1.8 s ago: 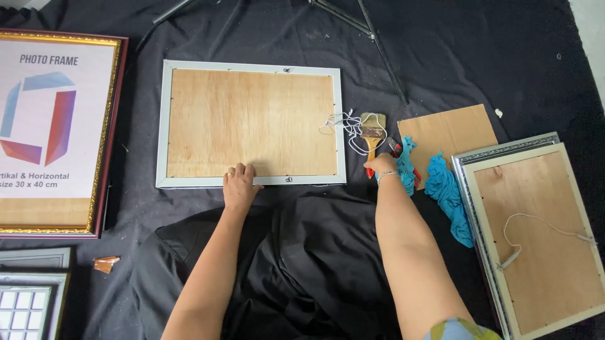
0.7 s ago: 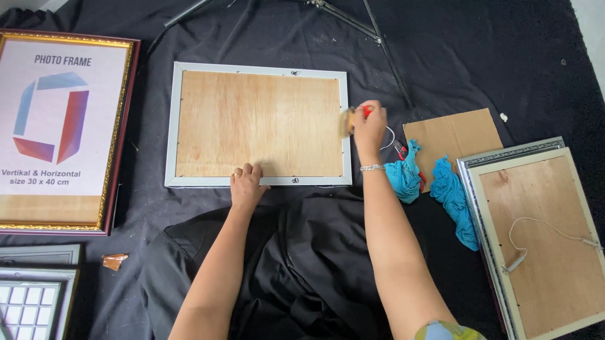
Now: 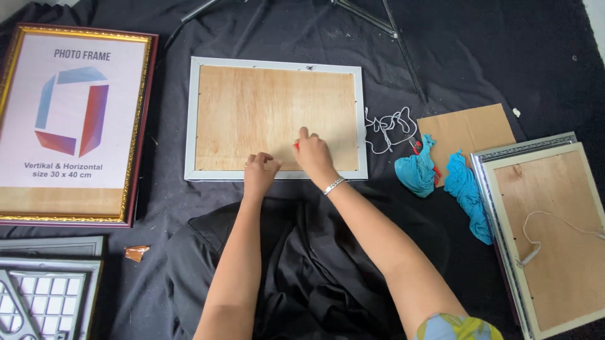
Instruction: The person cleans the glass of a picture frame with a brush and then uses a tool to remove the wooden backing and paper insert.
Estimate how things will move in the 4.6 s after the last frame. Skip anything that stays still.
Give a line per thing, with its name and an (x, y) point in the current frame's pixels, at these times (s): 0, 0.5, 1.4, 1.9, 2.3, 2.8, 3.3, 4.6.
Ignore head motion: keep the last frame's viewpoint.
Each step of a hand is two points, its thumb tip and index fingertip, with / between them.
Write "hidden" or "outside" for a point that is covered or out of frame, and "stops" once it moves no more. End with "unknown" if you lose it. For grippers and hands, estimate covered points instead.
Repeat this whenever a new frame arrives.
paintbrush with red-tipped wooden handle: (299, 146) (198, 144) (342, 129) (182, 123) (276, 112) (366, 104) (184, 96) (229, 69)
left hand: (281, 164)/(271, 161) (174, 151)/(178, 153) (199, 151)/(193, 157) (171, 138)/(177, 143) (186, 137)/(188, 142) (188, 139)/(191, 145) (192, 136)/(194, 141) (196, 137)/(195, 145)
right hand: (300, 144)/(304, 137) (202, 134)/(205, 134) (337, 123)/(342, 115) (184, 109)/(187, 110) (287, 96)/(289, 97) (362, 89)/(369, 90) (178, 85)/(184, 83) (225, 62)/(230, 59)

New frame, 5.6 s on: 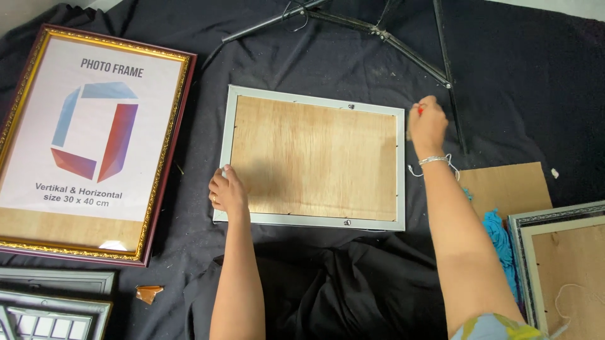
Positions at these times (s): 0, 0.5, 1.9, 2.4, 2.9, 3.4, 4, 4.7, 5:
paintbrush with red-tipped wooden handle: (414, 118) (231, 105) (237, 148) (360, 154) (339, 167) (248, 168) (411, 186) (255, 184) (360, 197)
left hand: (226, 165)/(222, 170) (227, 163)/(222, 167) (220, 163)/(220, 167) (216, 163)/(218, 168) (208, 163)/(213, 167) (187, 165)/(196, 155) (208, 160)/(241, 142) (177, 175)/(205, 146) (179, 176)/(208, 148)
right hand: (416, 105)/(422, 106) (229, 97)/(234, 96) (236, 139)/(241, 136) (376, 141)/(374, 140) (337, 162)/(341, 151) (254, 158)/(259, 157) (411, 176)/(419, 176) (259, 173)/(263, 171) (368, 185)/(368, 184)

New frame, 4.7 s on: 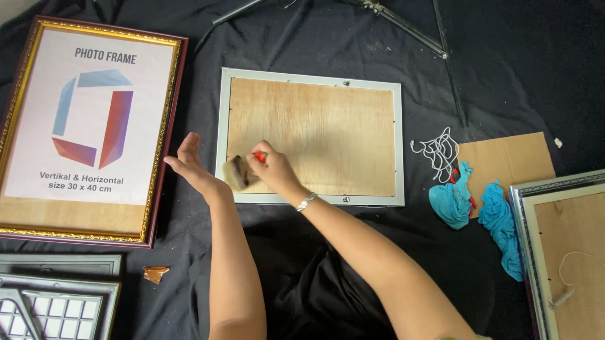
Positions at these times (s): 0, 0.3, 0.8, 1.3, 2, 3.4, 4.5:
paintbrush with red-tipped wooden handle: (246, 168) (353, 177) (345, 187) (229, 175) (427, 175) (231, 128) (280, 108)
left hand: (165, 160)/(193, 132) (167, 161)/(196, 134) (162, 162)/(193, 134) (156, 162)/(185, 135) (164, 159)/(195, 135) (177, 152)/(208, 141) (197, 144)/(225, 141)
right hand: (250, 157)/(253, 155) (360, 165)/(361, 164) (340, 178)/(347, 177) (234, 171)/(238, 169) (421, 169)/(428, 169) (237, 138)/(237, 131) (285, 122)/(285, 116)

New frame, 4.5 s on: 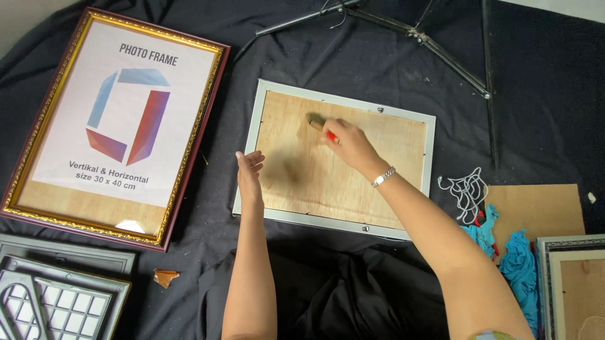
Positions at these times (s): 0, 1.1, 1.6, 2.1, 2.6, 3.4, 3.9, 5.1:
paintbrush with red-tipped wooden handle: (321, 127) (367, 110) (364, 230) (391, 98) (395, 176) (429, 97) (419, 177) (433, 155)
left hand: (236, 152)/(261, 151) (293, 164)/(277, 156) (296, 167)/(276, 156) (298, 173)/(277, 155) (295, 175)/(277, 154) stops
right hand: (325, 140)/(326, 134) (362, 128)/(366, 121) (378, 238)/(381, 233) (389, 98)/(395, 92) (401, 192)/(403, 184) (431, 107)/(435, 101) (431, 194)/(432, 185) (439, 172)/(440, 160)

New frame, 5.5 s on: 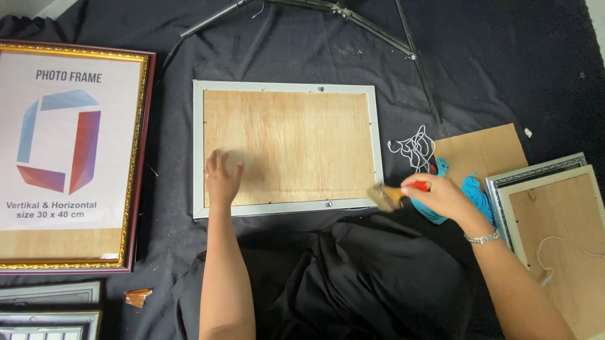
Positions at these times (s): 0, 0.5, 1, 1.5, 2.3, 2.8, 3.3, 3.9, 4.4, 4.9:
paintbrush with red-tipped wooden handle: (393, 195) (240, 202) (317, 170) (322, 150) (319, 121) (325, 110) (219, 82) (388, 95) (193, 120) (312, 137)
left hand: (241, 163)/(227, 153) (180, 154)/(189, 150) (182, 155)/(188, 153) (187, 156)/(191, 155) (193, 156)/(194, 156) (199, 155)/(198, 155) stops
right hand: (404, 192)/(402, 187) (238, 197)/(241, 194) (325, 160)/(326, 157) (317, 144)/(321, 140) (332, 111)/(332, 111) (321, 102)/(324, 101) (220, 70)/(225, 70) (388, 85)/(393, 88) (198, 105)/(202, 108) (323, 125)/(325, 125)

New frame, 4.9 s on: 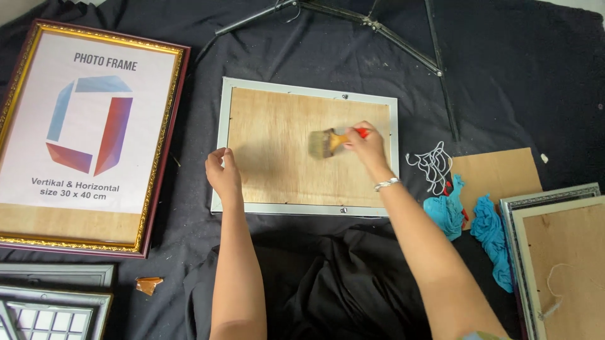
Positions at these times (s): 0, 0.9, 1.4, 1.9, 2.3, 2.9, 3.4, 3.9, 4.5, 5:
paintbrush with red-tipped wooden handle: (336, 140) (409, 144) (404, 152) stops
red utility knife: (454, 195) (454, 195) (454, 195) (452, 182) (471, 180) (459, 183) (466, 194) (400, 188) (368, 191) (365, 201)
left hand: (228, 150)/(225, 150) (238, 165)/(233, 163) (260, 170)/(257, 167) (251, 176)/(253, 171) (277, 193)/(271, 181) (277, 194)/(271, 182) (279, 195)/(273, 183) (278, 195)/(273, 184) (268, 195)/(269, 181) (274, 201)/(273, 185)
right hand: (348, 129)/(349, 129) (396, 165)/(397, 154) (429, 170)/(433, 161) (432, 175)/(446, 171) (448, 168)/(457, 169) (430, 169)/(433, 164) (428, 162)/(438, 158) (362, 153)/(362, 157) (341, 183)/(338, 179) (332, 202)/(331, 188)

